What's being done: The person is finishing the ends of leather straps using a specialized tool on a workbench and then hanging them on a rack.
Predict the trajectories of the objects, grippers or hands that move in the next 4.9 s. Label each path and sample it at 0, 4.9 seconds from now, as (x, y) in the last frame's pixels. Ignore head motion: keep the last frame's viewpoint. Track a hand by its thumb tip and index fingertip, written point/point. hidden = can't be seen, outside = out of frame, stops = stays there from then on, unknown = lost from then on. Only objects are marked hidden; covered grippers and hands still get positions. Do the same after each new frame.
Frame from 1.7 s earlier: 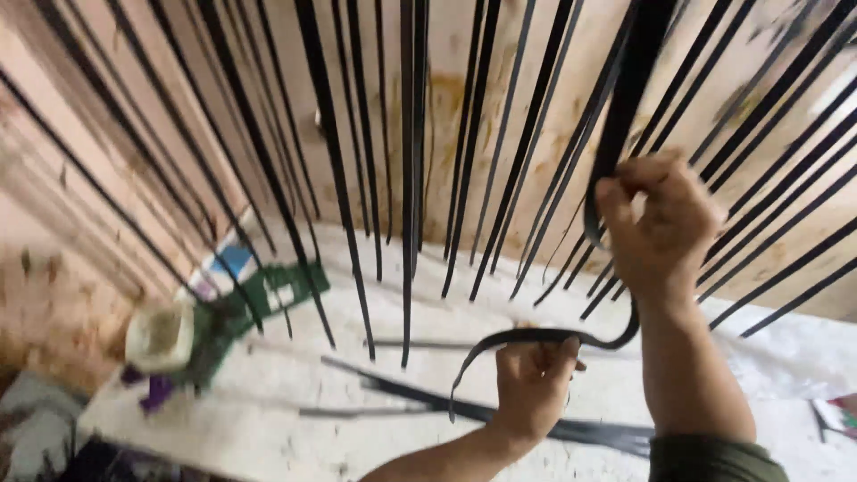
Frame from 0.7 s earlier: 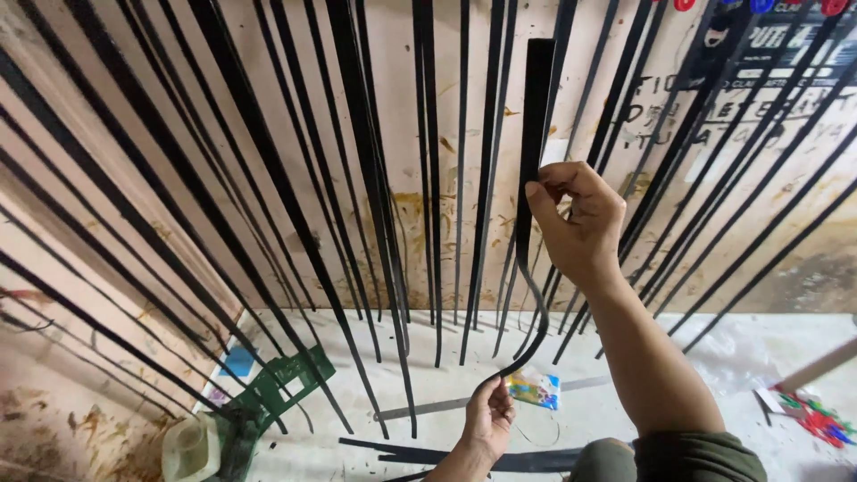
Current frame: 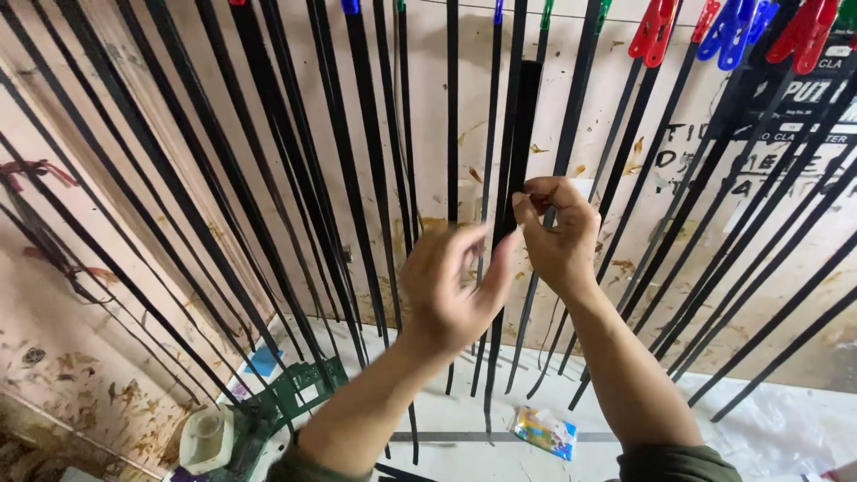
black leather strap: (506, 248) (458, 199)
left hand: (516, 244)/(496, 223) (432, 265)/(441, 251)
right hand: (517, 195)/(521, 189) (530, 131)/(555, 105)

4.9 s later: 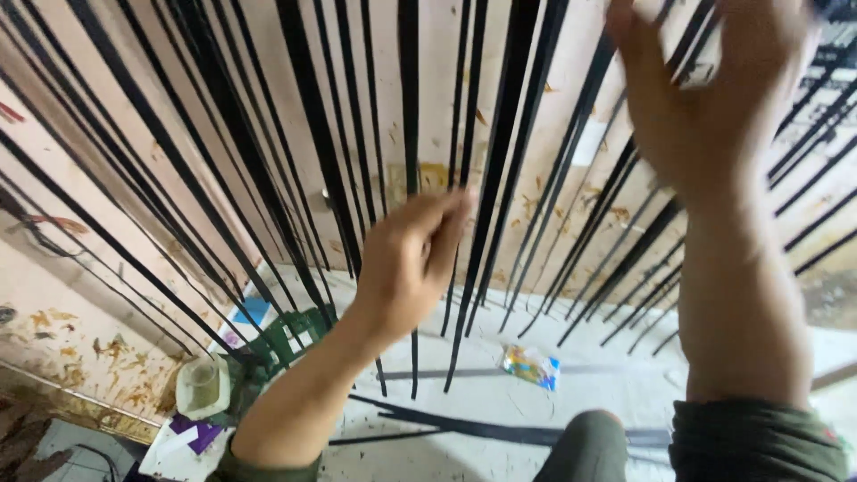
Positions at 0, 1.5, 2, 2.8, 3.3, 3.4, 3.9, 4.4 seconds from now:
black leather strap: hidden (518, 429) (518, 429) (665, 452) outside outside outside outside
left hand: (469, 223)/(478, 207) outside outside (647, 455)/(654, 445) outside/(824, 473) outside outside outside
right hand: (619, 65)/(644, 31) outside (571, 446)/(569, 435) (664, 458)/(667, 448) outside outside outside outside

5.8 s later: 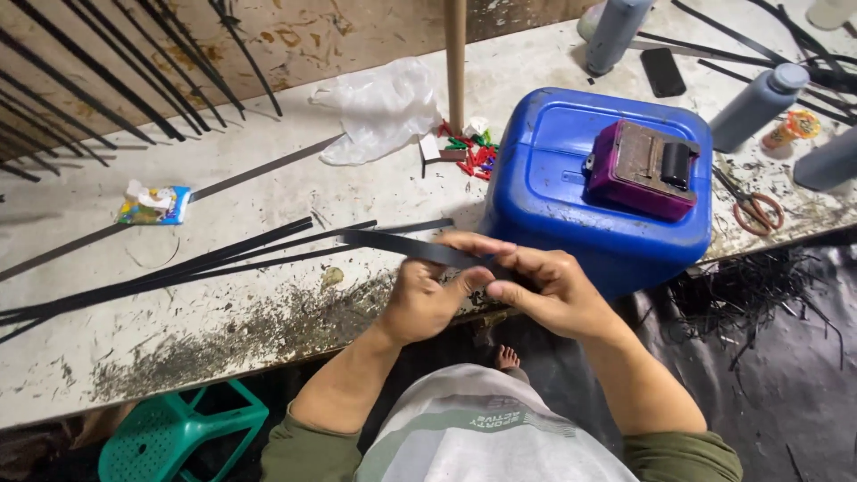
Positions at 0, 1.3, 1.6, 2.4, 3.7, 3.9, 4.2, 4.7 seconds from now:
black leather strap: (422, 249) (509, 154) (549, 150) (572, 67) (561, 115) (554, 125) (545, 119) (537, 107)
left hand: (485, 258)/(487, 252) (626, 134)/(626, 101) (644, 115)/(623, 122) (682, 109)/(681, 118) (663, 114)/(655, 119) (661, 114)/(646, 117) (625, 123)/(629, 127) (622, 140)/(630, 137)
right hand: (494, 287)/(488, 273) (655, 153)/(644, 144) (678, 146)/(664, 139) (677, 141)/(672, 129) (672, 152)/(672, 141) (671, 152)/(666, 149) (667, 150)/(664, 151) (682, 161)/(685, 162)

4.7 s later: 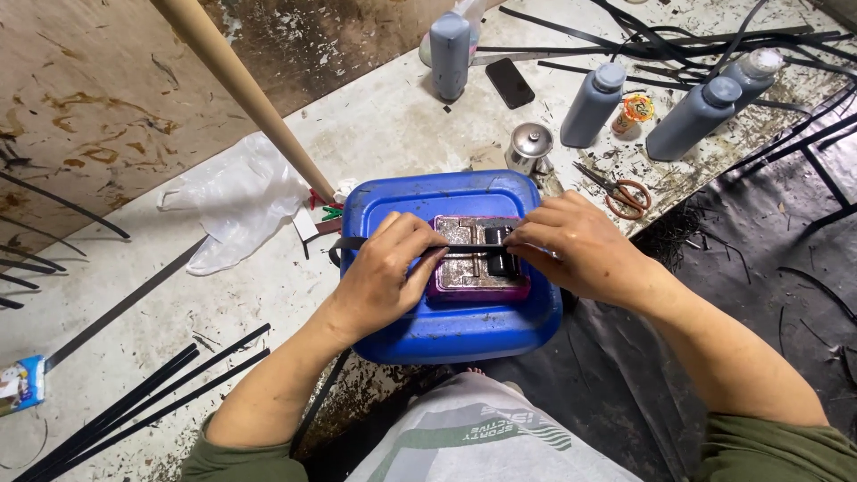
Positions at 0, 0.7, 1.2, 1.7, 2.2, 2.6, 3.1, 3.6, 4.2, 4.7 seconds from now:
black leather strap: (337, 254) (342, 248) (344, 255) (350, 258) (358, 260) (358, 263) (363, 262) (385, 257) (395, 256) (400, 255)
left hand: (444, 250)/(450, 246) (472, 252)/(479, 251) (470, 253)/(479, 255) (478, 252)/(481, 250) (485, 251)/(487, 246) (484, 252)/(489, 253) (486, 253)/(492, 253) (490, 252)/(488, 250) (491, 252)/(487, 252) (490, 253)/(493, 255)
right hand: (511, 248)/(514, 248) (500, 247)/(505, 244) (534, 246)/(535, 243) (588, 243)/(591, 240) (619, 251)/(628, 239) (510, 244)/(512, 238) (524, 244)/(530, 239) (596, 248)/(602, 245) (622, 266)/(628, 262) (536, 254)/(539, 238)

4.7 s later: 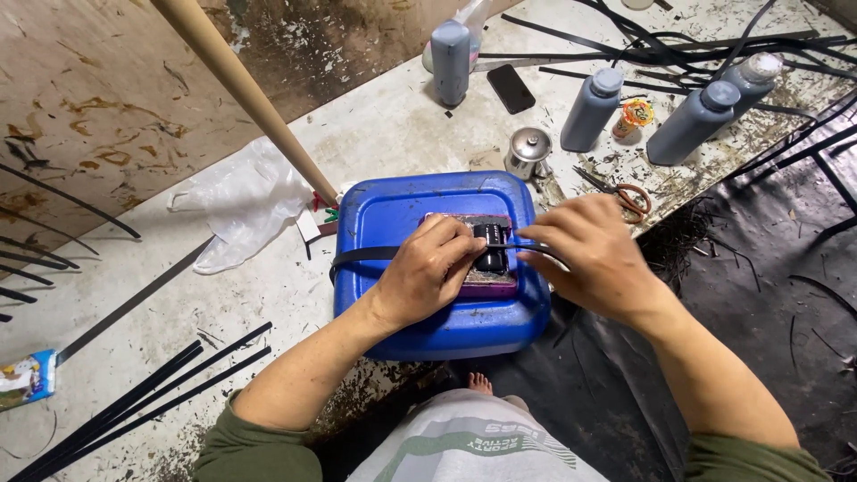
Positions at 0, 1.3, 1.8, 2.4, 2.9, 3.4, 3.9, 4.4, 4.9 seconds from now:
black leather strap: (391, 252) (476, 251) (482, 248) (496, 251) (535, 251) (553, 254) (537, 256) (576, 259) (622, 266)
right hand: (523, 252)/(526, 236) (591, 256)/(601, 253) (505, 249)/(507, 238) (519, 246)/(523, 244) (580, 250)/(581, 245) (568, 267)/(585, 253) (497, 245)/(504, 246) (561, 253)/(563, 250) (621, 262)/(625, 263)

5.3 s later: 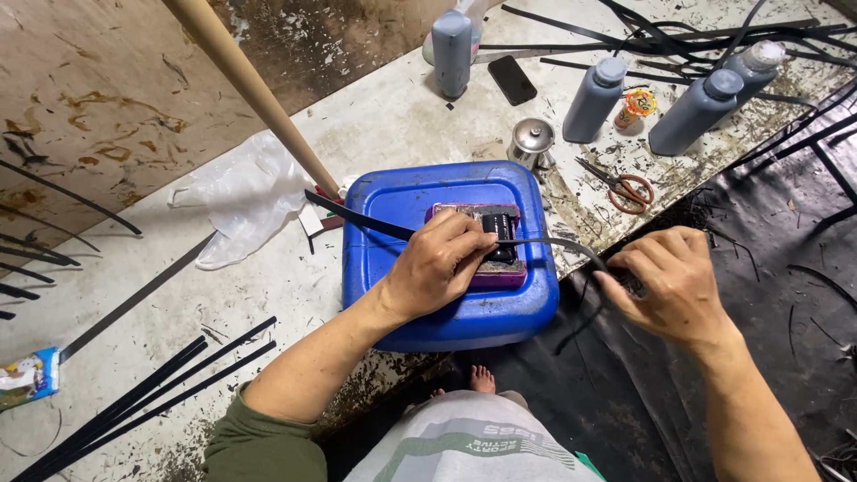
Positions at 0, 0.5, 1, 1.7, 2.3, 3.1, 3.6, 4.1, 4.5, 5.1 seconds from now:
black leather strap: (605, 270) (569, 270) (588, 267) (648, 269) (566, 287) (564, 284) (598, 275) (609, 279) (564, 286) (573, 280)
right hand: (593, 271)/(614, 263) (500, 237)/(510, 238) (534, 240)/(539, 236) (625, 252)/(632, 251) (513, 241)/(515, 230) (514, 241)/(525, 235) (579, 247)/(583, 243) (591, 259)/(601, 256) (514, 244)/(520, 236) (527, 239)/(536, 241)

